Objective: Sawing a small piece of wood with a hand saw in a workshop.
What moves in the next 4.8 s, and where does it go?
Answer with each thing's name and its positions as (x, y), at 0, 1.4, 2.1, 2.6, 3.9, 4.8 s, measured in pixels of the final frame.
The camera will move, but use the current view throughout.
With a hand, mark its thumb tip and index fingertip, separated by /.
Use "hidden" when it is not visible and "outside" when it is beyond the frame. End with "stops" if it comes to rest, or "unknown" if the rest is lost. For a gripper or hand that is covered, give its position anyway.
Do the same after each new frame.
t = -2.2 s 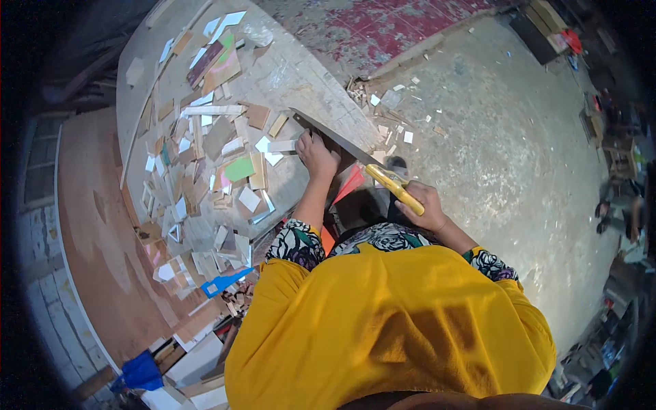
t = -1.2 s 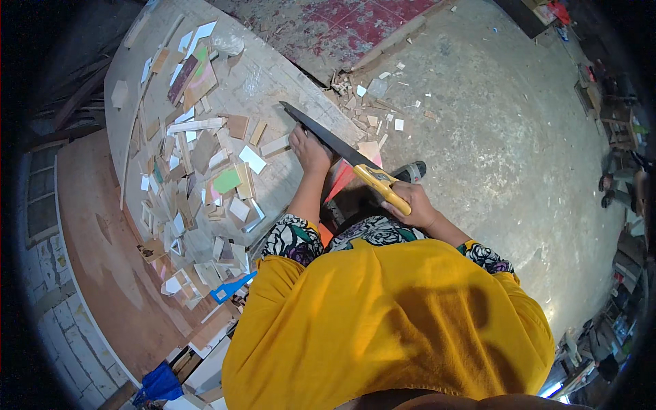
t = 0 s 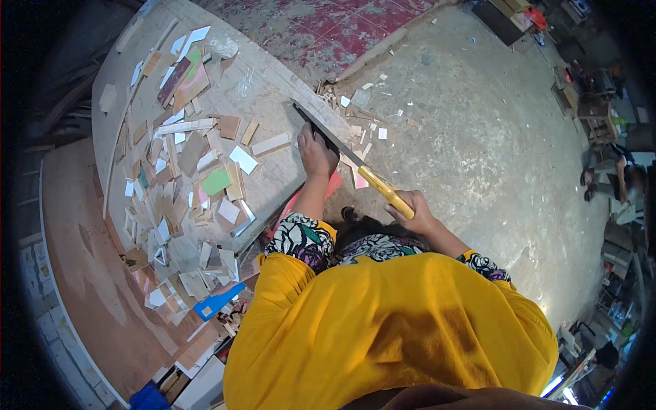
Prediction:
hand saw with yellow handle: (355, 160) (344, 151) (336, 141) (345, 148) (343, 142) (337, 139)
right hand: (387, 208)/(395, 207) (375, 197)/(379, 195) (366, 190)/(369, 187) (374, 201)/(377, 197) (375, 194)/(381, 193) (369, 186)/(374, 186)

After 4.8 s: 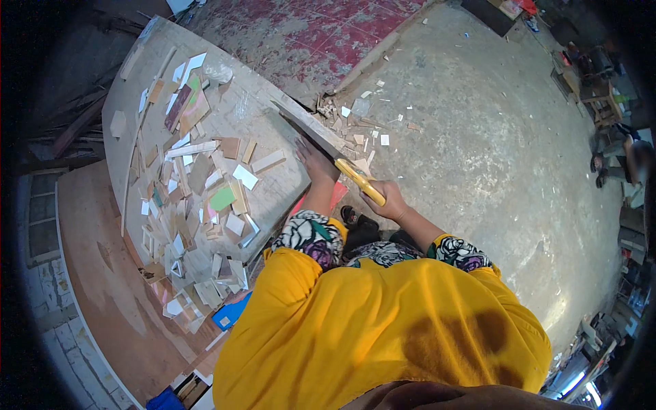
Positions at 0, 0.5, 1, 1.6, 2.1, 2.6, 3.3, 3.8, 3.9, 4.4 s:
hand saw with yellow handle: (330, 152) (333, 153) (333, 149) (353, 166) (345, 159) (357, 169) (346, 157) (339, 147) (343, 155) (353, 171)
left hand: (337, 154)/(310, 136) (333, 158)/(309, 137) (336, 156)/(313, 135) (334, 154)/(313, 134) (332, 154)/(314, 135) (330, 153)/(314, 135) (333, 153)/(319, 135) stops
right hand: (364, 194)/(369, 193) (365, 200)/(369, 197) (364, 195)/(366, 190) (381, 215)/(385, 213) (377, 205)/(382, 205) (384, 212)/(388, 211) (376, 202)/(385, 204) (370, 190)/(374, 189) (370, 199)/(374, 198) (377, 215)/(381, 212)

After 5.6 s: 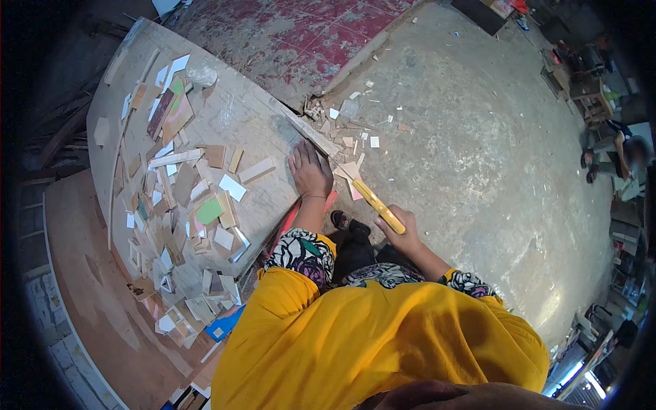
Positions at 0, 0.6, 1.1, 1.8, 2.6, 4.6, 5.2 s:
hand saw with yellow handle: (345, 174) (326, 160) (349, 177) (363, 187) (349, 180) (353, 182) (325, 156)
right hand: (375, 222)/(381, 218) (360, 209)/(367, 206) (381, 225)/(389, 224) (394, 229)/(401, 230) (379, 226)/(385, 224) (379, 222)/(386, 222) (357, 201)/(363, 199)

